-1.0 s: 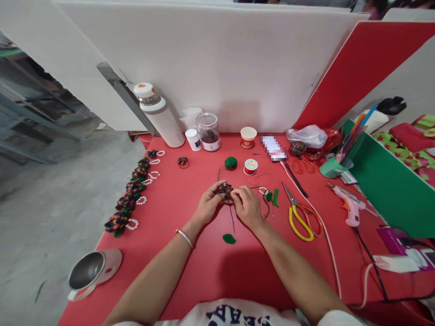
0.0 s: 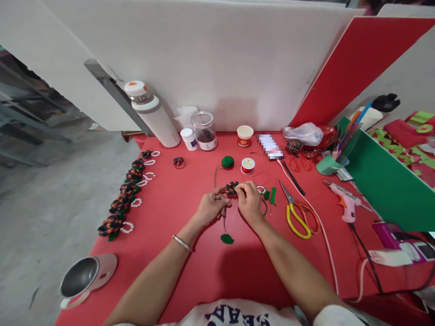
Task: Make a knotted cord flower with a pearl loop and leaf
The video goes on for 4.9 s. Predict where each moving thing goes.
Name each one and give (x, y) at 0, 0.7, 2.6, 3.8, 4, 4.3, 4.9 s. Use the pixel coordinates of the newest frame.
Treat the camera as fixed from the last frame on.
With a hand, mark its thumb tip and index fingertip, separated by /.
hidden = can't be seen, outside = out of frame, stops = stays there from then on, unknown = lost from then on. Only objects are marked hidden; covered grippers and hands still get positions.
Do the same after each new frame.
green-handled crochet hook: (273, 197) (273, 197) (273, 197) (273, 197) (273, 197) (273, 196) (281, 187)
left hand: (232, 199)/(231, 190) (228, 193)/(227, 197) (229, 200)/(228, 204) (225, 204)/(226, 195) (232, 202)/(236, 191) (232, 202)/(226, 193) (229, 200)/(224, 188)

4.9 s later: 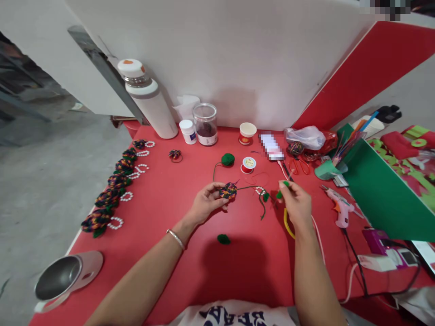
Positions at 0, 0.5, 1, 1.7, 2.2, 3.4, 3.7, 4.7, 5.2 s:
green-handled crochet hook: (282, 190) (251, 203) (247, 215) (234, 204) (232, 203) (241, 215) (244, 216) (229, 207) (231, 205)
left hand: (229, 201)/(224, 187) (227, 197)/(220, 187) (227, 197)/(221, 187) (226, 197)/(222, 190) (228, 202)/(225, 193) (226, 196)/(223, 188) (226, 196)/(222, 188) (223, 190)/(221, 193) (220, 188)/(219, 192)
right hand: (281, 185)/(279, 186) (254, 205)/(246, 200) (241, 213)/(234, 204) (236, 215)/(228, 204) (234, 216)/(226, 206) (239, 217)/(231, 207) (240, 216)/(232, 206) (232, 218)/(222, 209) (233, 217)/(224, 206)

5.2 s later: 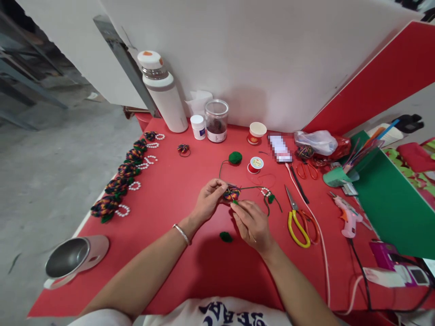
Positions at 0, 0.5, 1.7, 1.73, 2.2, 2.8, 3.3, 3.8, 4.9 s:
multicolored knotted cord flower: (231, 194) (229, 201) (233, 198) (232, 198) (232, 195) (234, 200) (235, 202) (232, 193) (237, 200)
green-handled crochet hook: (236, 204) (254, 216) (253, 218) (253, 217) (252, 218) (260, 210) (263, 211) (261, 213) (268, 211)
left hand: (227, 185)/(225, 189) (228, 187)/(226, 191) (238, 207)/(238, 198) (238, 207)/(239, 198) (236, 200)/(236, 191) (233, 201)/(235, 196) (235, 203)/(238, 196) (235, 197)/(232, 190) (242, 205)/(239, 197)
right hand: (237, 216)/(230, 204) (246, 212)/(237, 205) (244, 212)/(237, 199) (244, 212)/(237, 199) (245, 213)/(240, 198) (260, 204)/(246, 206) (276, 200)/(252, 210) (268, 199)/(252, 210) (256, 205)/(246, 211)

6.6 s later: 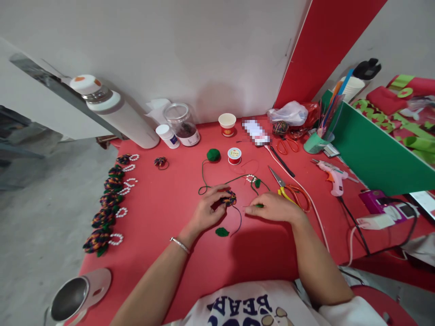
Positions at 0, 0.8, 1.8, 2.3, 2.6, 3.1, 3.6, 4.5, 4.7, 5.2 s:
multicolored knotted cord flower: (229, 199) (229, 202) (238, 209) stops
green-handled crochet hook: (258, 206) (253, 184) (257, 208) (257, 196) (257, 191) (263, 192) stops
white pearl loop: (251, 178) hidden (242, 218) (237, 222) (232, 219) (230, 219) (238, 223) (238, 221) (236, 219) (234, 219)
left hand: (226, 204)/(233, 197) (228, 199)/(232, 197) (239, 217)/(240, 221) (237, 216)/(234, 221) (233, 211)/(230, 216) (234, 211)/(232, 215) (237, 213)/(238, 218) (242, 217)/(241, 223) (240, 216)/(239, 221) (235, 213)/(233, 215)
right hand: (246, 209)/(254, 213) (247, 183)/(247, 184) (243, 210)/(242, 214) (270, 182)/(268, 176) (252, 191)/(252, 188) (239, 207)/(237, 210) (243, 212)/(239, 212) (260, 217)/(254, 206) (248, 218)/(247, 220) (248, 203)/(245, 207)

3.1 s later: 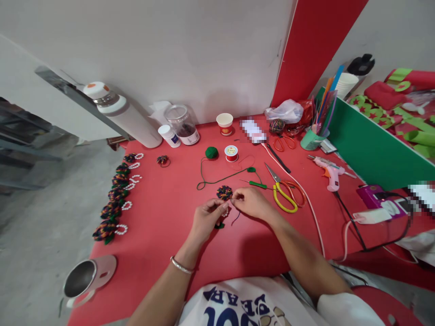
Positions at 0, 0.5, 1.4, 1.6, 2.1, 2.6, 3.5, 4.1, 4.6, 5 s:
left hand: (228, 204)/(227, 208) (230, 205)/(232, 211) (234, 209)/(235, 215) (233, 207)/(233, 213) (228, 204)/(227, 208) (227, 205)/(228, 209) (228, 205)/(228, 207) (227, 203)/(227, 207) (231, 208)/(230, 208) (231, 206)/(230, 210)
right hand: (233, 201)/(233, 204) (235, 203)/(232, 204) (253, 209)/(248, 199) (241, 211)/(241, 213) (239, 194)/(237, 199) (240, 196)/(233, 189) (234, 206)/(231, 195) (239, 210)/(240, 214) (234, 213)/(227, 208) (234, 211)/(229, 200)

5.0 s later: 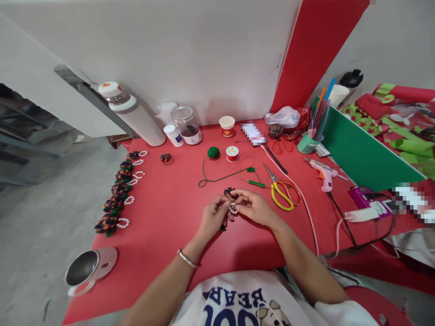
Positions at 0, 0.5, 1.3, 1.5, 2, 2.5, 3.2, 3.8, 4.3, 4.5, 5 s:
multicolored knotted cord flower: (230, 193) (230, 193) (230, 193) (230, 193) (231, 198) (231, 198) (235, 198) (238, 196) (239, 195) (239, 193) (237, 191)
white pearl loop: (233, 209) (229, 209) (231, 207) (232, 206) (230, 210) (228, 221) (232, 215) (231, 213) (231, 214) (231, 211) (231, 209)
left hand: (232, 201)/(231, 205) (231, 200)/(228, 204) (232, 207)/(232, 198) (233, 209)/(231, 202) (233, 211)/(230, 207) (234, 209)/(231, 214) (237, 206)/(234, 210) (232, 205)/(233, 209) (240, 205)/(235, 209) (240, 201)/(235, 207) (236, 201)/(233, 205)
right hand: (234, 207)/(230, 196) (232, 208)/(229, 209) (236, 200)/(236, 202) (238, 201)/(235, 199) (237, 201)/(233, 200) (234, 201)/(230, 201) (236, 198)/(232, 196) (240, 196)/(233, 196) (239, 198)/(234, 198) (239, 201)/(236, 202) (237, 202)/(235, 200)

